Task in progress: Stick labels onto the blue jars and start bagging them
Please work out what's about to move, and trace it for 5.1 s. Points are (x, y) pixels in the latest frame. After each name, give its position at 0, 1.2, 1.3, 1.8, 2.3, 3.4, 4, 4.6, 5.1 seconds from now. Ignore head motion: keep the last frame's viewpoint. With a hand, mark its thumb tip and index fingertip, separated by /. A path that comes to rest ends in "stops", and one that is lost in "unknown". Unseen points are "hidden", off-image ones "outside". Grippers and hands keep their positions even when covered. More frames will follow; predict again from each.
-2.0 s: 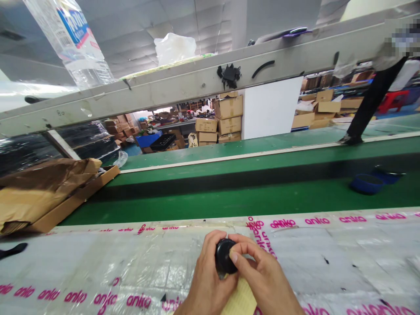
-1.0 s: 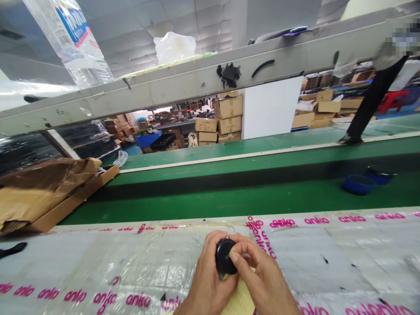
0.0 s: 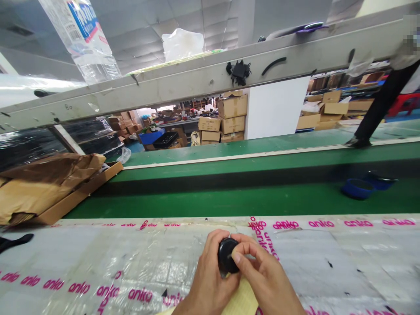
blue jar with black lid: (228, 255) (228, 257) (228, 257) (230, 258) (232, 258) (220, 251) (212, 239) (207, 235) (211, 236)
left hand: (239, 263)/(232, 238) (238, 265)/(233, 238) (238, 266)/(233, 238) (240, 266)/(234, 238) (239, 268)/(233, 237) (237, 267)/(228, 231) (215, 252)/(206, 214) (208, 245)/(210, 220) (218, 245)/(212, 225)
right hand: (234, 250)/(235, 265) (235, 251)/(234, 262) (235, 251)/(235, 262) (237, 247)/(237, 243) (237, 243)/(233, 242) (228, 270)/(216, 245) (234, 257)/(229, 230) (232, 256)/(227, 236) (237, 252)/(229, 230)

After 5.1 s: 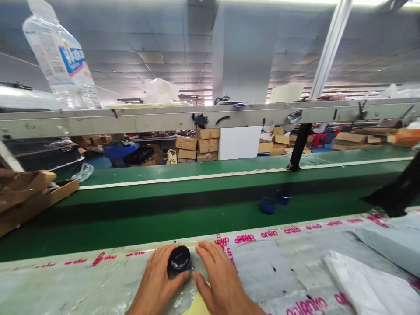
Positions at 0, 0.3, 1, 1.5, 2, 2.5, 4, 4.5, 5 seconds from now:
blue jar with black lid: (179, 261) (181, 263) (181, 263) (179, 266) (251, 246) (253, 249) stops
blue jar with black lid: (268, 206) (268, 206) (268, 206) (268, 206) (268, 206) (245, 204) (174, 270) stops
yellow label sheet: (198, 306) (198, 306) (198, 306) (198, 306) (198, 306) (198, 306) outside outside outside
left hand: (186, 270)/(181, 248) (161, 240)/(160, 232) (147, 252)/(152, 250) (151, 255)/(157, 254) unknown
right hand: (203, 273)/(196, 250) (208, 262)/(202, 244) (213, 251)/(210, 241) (183, 281)/(181, 246) (253, 248)/(254, 221) (243, 206)/(247, 195) outside/(205, 314) (205, 304)/(201, 308) (209, 312)/outside

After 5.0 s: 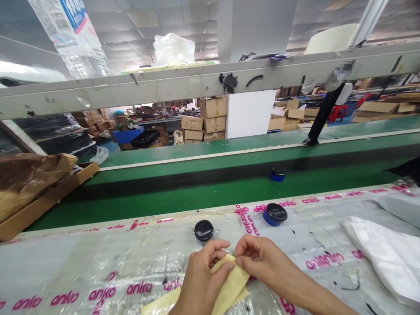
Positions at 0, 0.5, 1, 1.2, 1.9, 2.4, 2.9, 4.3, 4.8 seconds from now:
yellow label sheet: (230, 282) (230, 286) (231, 284) (227, 281) (215, 271) stops
left hand: (230, 261)/(229, 246) (229, 276)/(238, 257) (223, 267)/(227, 241) (221, 257)/(221, 237) (204, 233)/(196, 218) (207, 234)/(198, 216) (207, 233)/(197, 216) (207, 237)/(200, 220) (207, 237)/(200, 220)
right hand: (239, 261)/(238, 264) (250, 273)/(240, 273) (235, 257)/(234, 261) (233, 236)/(235, 243) (218, 220)/(224, 231) (206, 228)/(212, 235) (210, 228)/(216, 236) (209, 229)/(212, 238) (209, 229)/(209, 238)

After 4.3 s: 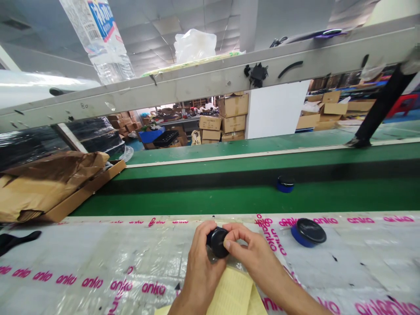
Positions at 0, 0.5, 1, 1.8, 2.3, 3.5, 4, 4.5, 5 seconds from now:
blue jar with black lid: (218, 242) (218, 243) (217, 243) (216, 243) (215, 244) (221, 244) (276, 230) (278, 233) (278, 233)
blue jar with black lid: (285, 185) (285, 185) (285, 185) (285, 185) (285, 185) (285, 185) (285, 185) (285, 185) (265, 181)
left hand: (224, 248)/(216, 228) (223, 247)/(216, 227) (223, 246)/(216, 228) (222, 248)/(212, 228) (225, 248)/(212, 227) (226, 252)/(219, 227) (219, 243)/(217, 228) (215, 200)/(207, 190) (270, 188)/(264, 174)
right hand: (226, 240)/(230, 251) (227, 241)/(227, 251) (228, 242)/(229, 252) (229, 244)/(228, 250) (227, 247)/(224, 249) (227, 261)/(217, 230) (276, 230)/(281, 208) (352, 208)/(338, 201) (362, 203)/(346, 197)

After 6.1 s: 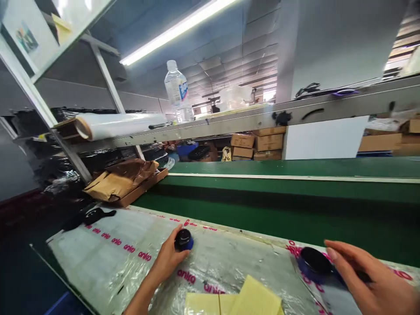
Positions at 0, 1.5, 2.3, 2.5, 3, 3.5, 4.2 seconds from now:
blue jar with black lid: (184, 240) (209, 247) (209, 247) (209, 247) (212, 246) (238, 238) (233, 243)
yellow label sheet: (256, 299) (253, 310) (251, 307) (247, 297) (232, 295) stops
left hand: (188, 247)/(182, 224) (261, 292)/(266, 288) (255, 304)/(261, 282) (244, 290)/(246, 262) (215, 255)/(213, 237) (241, 253)/(239, 227) (246, 251)/(232, 228)
right hand: (328, 254)/(325, 245) (260, 284)/(259, 288) (262, 278)/(265, 290) (262, 260)/(263, 269) (244, 242)/(242, 247) (249, 233)/(247, 242) (241, 240)/(245, 254)

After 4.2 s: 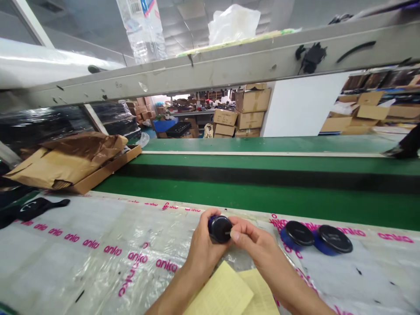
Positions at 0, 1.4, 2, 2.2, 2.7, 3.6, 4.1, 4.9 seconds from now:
left hand: (233, 236)/(217, 212) (235, 240)/(228, 219) stops
right hand: (232, 229)/(235, 244) (233, 233)/(230, 238) (236, 235)/(229, 236) (235, 234)/(228, 235) (233, 233)/(231, 239) (234, 233)/(232, 243) stops

